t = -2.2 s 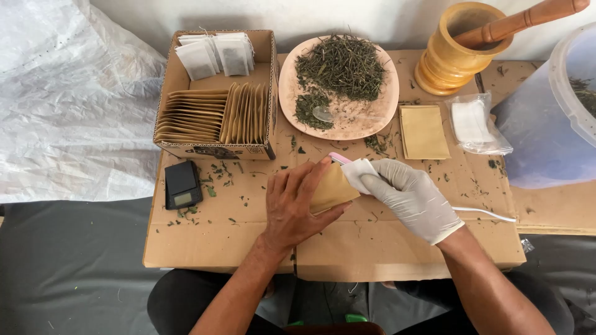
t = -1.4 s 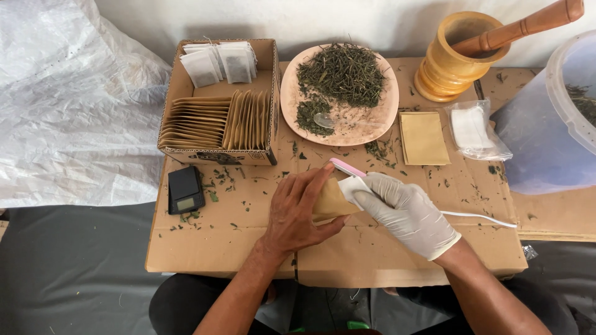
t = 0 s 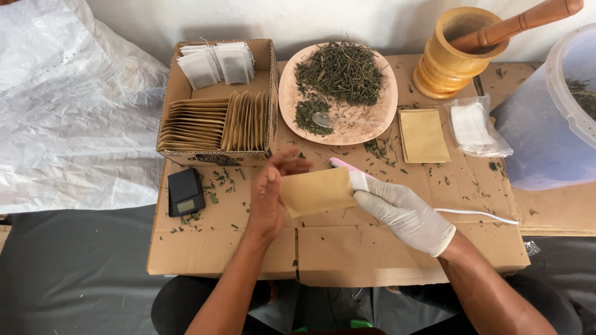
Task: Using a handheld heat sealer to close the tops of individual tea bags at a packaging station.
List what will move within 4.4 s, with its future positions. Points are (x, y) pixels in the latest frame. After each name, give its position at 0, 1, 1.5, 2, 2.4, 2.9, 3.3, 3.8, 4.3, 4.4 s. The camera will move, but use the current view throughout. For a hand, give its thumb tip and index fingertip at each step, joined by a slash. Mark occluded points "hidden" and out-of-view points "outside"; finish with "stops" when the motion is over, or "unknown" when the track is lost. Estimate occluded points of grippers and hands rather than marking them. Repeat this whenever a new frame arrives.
brown kraft paper pouch: (317, 192) (327, 196) (333, 207) (327, 201) (329, 202) (334, 192) (316, 175) (335, 183) (341, 208) (341, 212)
left hand: (268, 172)/(294, 147) (326, 205)/(339, 175) (338, 219)/(350, 176) (318, 192)/(342, 168) (326, 208)/(336, 168) (325, 202)/(337, 191) (311, 181)/(334, 172) (319, 198)/(329, 178) (330, 192)/(331, 195) (331, 190)/(332, 187)
right hand: (344, 190)/(330, 177) (336, 209)/(321, 188) (342, 224)/(328, 200) (336, 209)/(319, 189) (351, 212)/(335, 200) (345, 197)/(343, 183) (358, 176)/(376, 137) (330, 198)/(338, 191) (335, 197)/(339, 201) (345, 204)/(348, 206)

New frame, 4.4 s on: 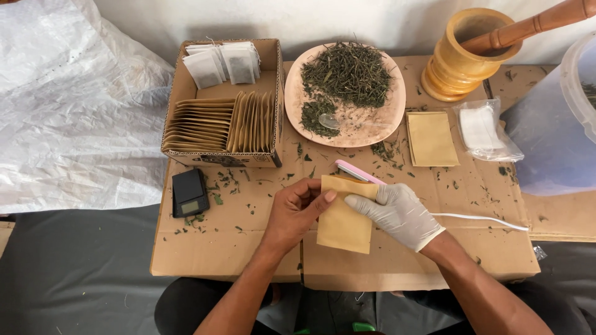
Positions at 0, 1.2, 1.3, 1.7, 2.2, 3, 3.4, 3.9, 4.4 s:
brown kraft paper pouch: (346, 214) (338, 210) (338, 212) (340, 217) (339, 224) (331, 235) (330, 230) (336, 196) (322, 179)
pink handheld heat sealer: (361, 174) (361, 174) (361, 174) (361, 174) (361, 174) (361, 174) (361, 174) (368, 183) (373, 189)
left hand: (337, 192)/(338, 189) (326, 196)/(324, 201) (327, 198)/(324, 204) (327, 194)/(327, 201) (330, 192)/(330, 183) (313, 196)/(320, 187) (312, 192)/(317, 183) (331, 194)/(332, 177) (321, 188)/(317, 177)
right hand: (351, 206)/(354, 208) (335, 207)/(339, 207) (339, 205)/(340, 207) (349, 200)/(348, 203) (343, 200)/(342, 193) (345, 205)/(333, 196) (350, 206)/(339, 188) (349, 187)/(346, 156) (370, 209)/(380, 167)

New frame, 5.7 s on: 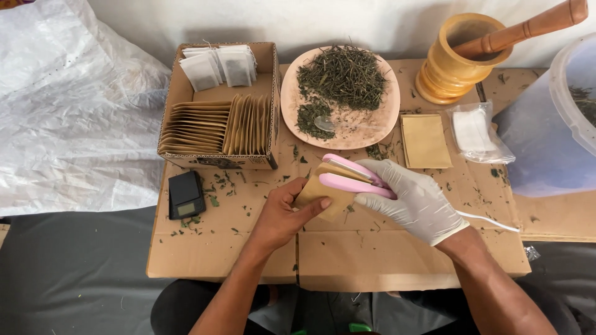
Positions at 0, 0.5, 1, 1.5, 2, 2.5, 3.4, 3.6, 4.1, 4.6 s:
brown kraft paper pouch: (328, 192) (329, 196) (328, 209) (328, 208) (326, 206) (327, 202) stops
pink handheld heat sealer: (359, 180) (359, 179) (346, 191) (343, 193) (343, 189) (349, 184) (353, 180) stops
left hand: (327, 200)/(323, 200) (331, 202)/(328, 195) (326, 201)/(324, 171) (327, 198)/(327, 174) (327, 196)/(326, 170) (326, 197)/(322, 170) (324, 197)/(326, 194) (329, 197)/(331, 189) (323, 197)/(325, 185) (315, 186)/(326, 189)
right hand: (361, 200)/(359, 163) (358, 193)/(362, 166) (351, 207)/(350, 180) (346, 207)/(343, 177) (352, 205)/(350, 179) (355, 199)/(356, 171) (357, 197)/(361, 167) (357, 196)/(360, 166) stops

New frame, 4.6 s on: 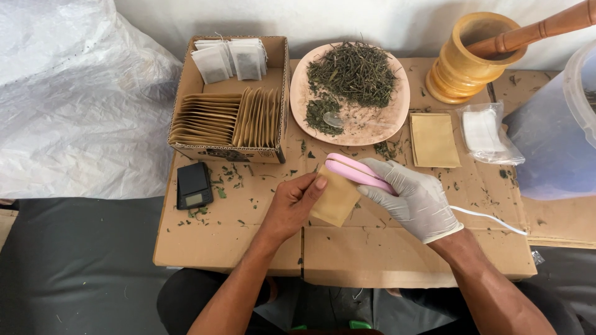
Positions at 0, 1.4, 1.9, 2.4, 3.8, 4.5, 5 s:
left hand: (322, 181)/(333, 185) (325, 185)/(326, 196) stops

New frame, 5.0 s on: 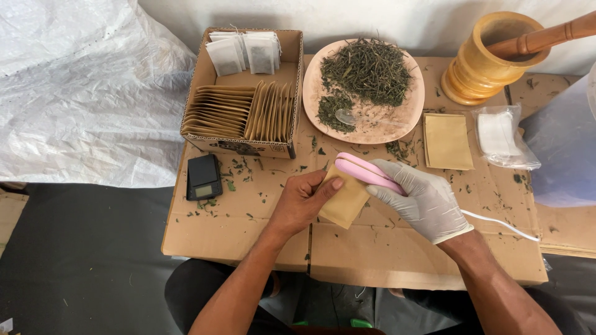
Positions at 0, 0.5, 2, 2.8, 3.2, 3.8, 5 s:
brown kraft paper pouch: (344, 198) (344, 198) (343, 196) (343, 195) (330, 176) (223, 110) (259, 92)
pink handheld heat sealer: (369, 174) (369, 173) (369, 171) (369, 171) (385, 161) (366, 186) (367, 182)
left hand: (335, 180)/(336, 192) (336, 181)/(339, 189) (336, 179)/(339, 185) (337, 179)/(340, 184) (323, 171)/(331, 173) (213, 99)/(222, 94) (253, 82)/(247, 66)
right hand: (370, 191)/(375, 163) (367, 189)/(372, 162) (369, 187)/(374, 161) (368, 187)/(372, 162) (386, 183)/(388, 136) (369, 202)/(369, 173) (367, 202)/(376, 182)

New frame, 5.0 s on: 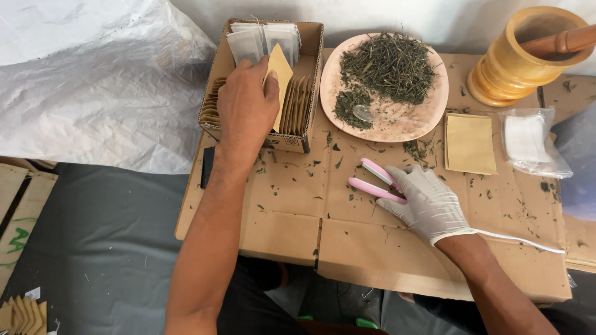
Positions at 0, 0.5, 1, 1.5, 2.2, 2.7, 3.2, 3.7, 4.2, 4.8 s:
brown kraft paper pouch: (277, 84) (281, 82) (291, 82) hidden hidden hidden hidden hidden hidden hidden
white filled tea bag: (245, 45) (245, 45) (245, 45) (245, 45) (245, 45) (245, 45) (245, 45) (245, 45) (250, 45) (275, 33)
left hand: (272, 74)/(267, 57) (275, 79)/(271, 64) (295, 84)/(282, 46) (302, 87)/(291, 52) (302, 93)/(288, 59) (313, 98)/(291, 63) (260, 70)/(251, 43) (225, 43)/(231, 35) (225, 41)/(230, 32) (254, 25)/(254, 29)
right hand: (382, 201)/(392, 182) (382, 201)/(393, 183) (384, 199)/(387, 169) (385, 198)/(390, 165) (386, 198)/(392, 165) (386, 198)/(392, 164) (385, 197)/(392, 164) (385, 198)/(391, 163) (385, 196)/(390, 163) (398, 185)/(405, 150)

